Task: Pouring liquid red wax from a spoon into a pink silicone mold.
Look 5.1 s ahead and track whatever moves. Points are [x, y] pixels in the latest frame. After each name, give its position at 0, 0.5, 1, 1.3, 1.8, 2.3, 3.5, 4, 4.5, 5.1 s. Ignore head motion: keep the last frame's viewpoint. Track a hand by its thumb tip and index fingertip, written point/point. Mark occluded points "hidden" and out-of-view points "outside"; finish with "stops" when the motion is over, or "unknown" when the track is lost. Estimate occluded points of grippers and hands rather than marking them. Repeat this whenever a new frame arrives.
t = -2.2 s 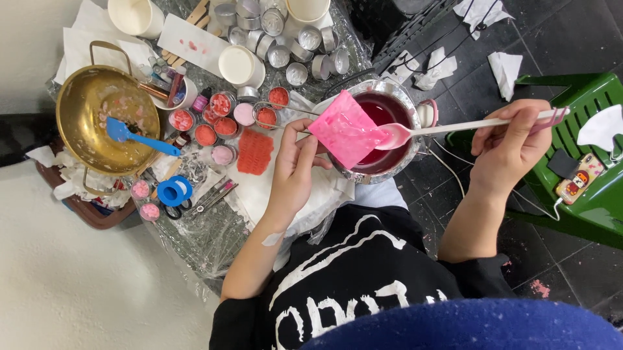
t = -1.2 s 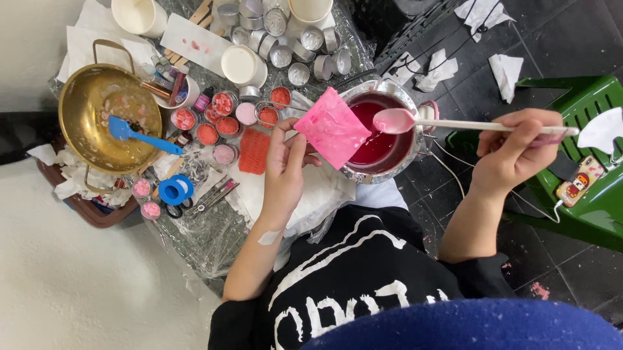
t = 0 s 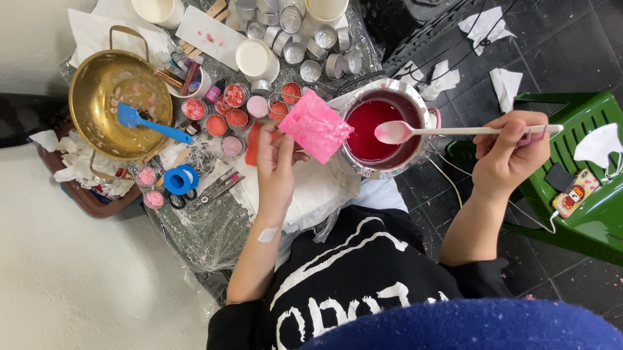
pink silicone mold: [315, 126] [321, 121] [200, 189] [166, 223] [176, 226] [211, 250] stops
long white plastic spoon: [468, 130] [470, 133] [458, 121] [444, 111] [439, 98] [428, 120] [277, 174] [262, 192] [268, 183] [272, 197]
left hand: [288, 136]/[287, 121] [289, 131]/[290, 112] [186, 202]/[186, 186] [167, 234]/[167, 225] [186, 239]/[181, 233] [164, 277]/[168, 259] [211, 284]/[204, 231] [212, 285]/[202, 231] stops
right hand: [519, 122]/[500, 128] [524, 124]/[503, 131] [509, 104]/[493, 119] [499, 97]/[483, 110] [503, 88]/[479, 100] [493, 100]/[470, 115] [290, 149]/[290, 154] [271, 178]/[279, 175] [279, 168]/[285, 163] [288, 196]/[292, 179]

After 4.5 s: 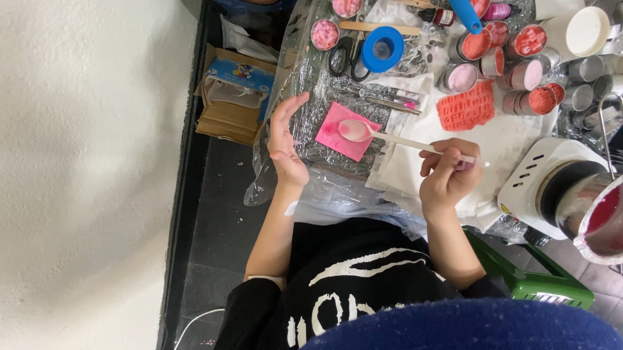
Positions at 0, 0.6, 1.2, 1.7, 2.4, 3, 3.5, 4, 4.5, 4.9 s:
long white plastic spoon: [404, 141] [407, 156] [398, 162] [394, 158] [376, 155] [416, 149] [446, 155] [470, 156] [466, 164] [460, 162]
left hand: [268, 155]/[295, 98] [268, 156]/[290, 98] [270, 155]/[291, 98] [269, 158]/[289, 101] [268, 157]/[289, 103] [266, 160]/[286, 106] [306, 165]/[286, 121] [351, 167]/[301, 135] [356, 163]/[308, 133] [339, 161]/[297, 127]
right hand: [452, 148]/[442, 147] [447, 177]/[441, 165] [436, 180]/[428, 169] [426, 171]/[424, 165] [413, 161]/[407, 161] [459, 161]/[454, 154] [496, 174]/[483, 168] [530, 177]/[511, 174] [524, 180]/[504, 178] [518, 174]/[497, 174]

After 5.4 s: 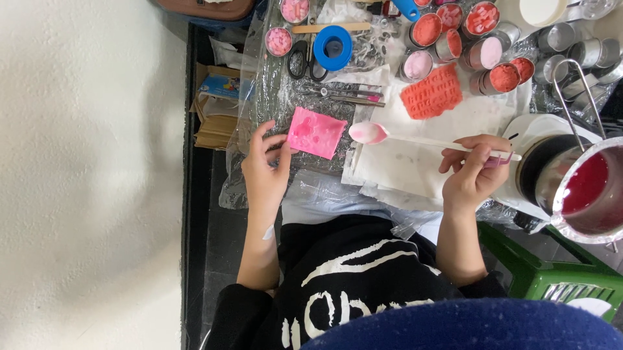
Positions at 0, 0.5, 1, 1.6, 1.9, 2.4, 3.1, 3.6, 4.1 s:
pink silicone mold: [316, 133] [295, 131] stops
long white plastic spoon: [434, 143] [400, 127] [354, 113] [363, 121] [370, 118] [357, 119] [349, 127] [365, 129] [348, 138]
left hand: [288, 144]/[272, 123] [269, 144]/[251, 124] [261, 143]/[248, 126] [261, 143]/[247, 126] [261, 143]/[249, 124] [259, 143]/[249, 125] stops
right hand: [489, 145]/[474, 148] [453, 125]/[445, 124] [383, 101]/[380, 105] [395, 113]/[393, 116] [407, 107]/[402, 109] [384, 108]/[381, 110] [375, 115]/[375, 118] [392, 121]/[390, 125] [378, 127]/[376, 133]

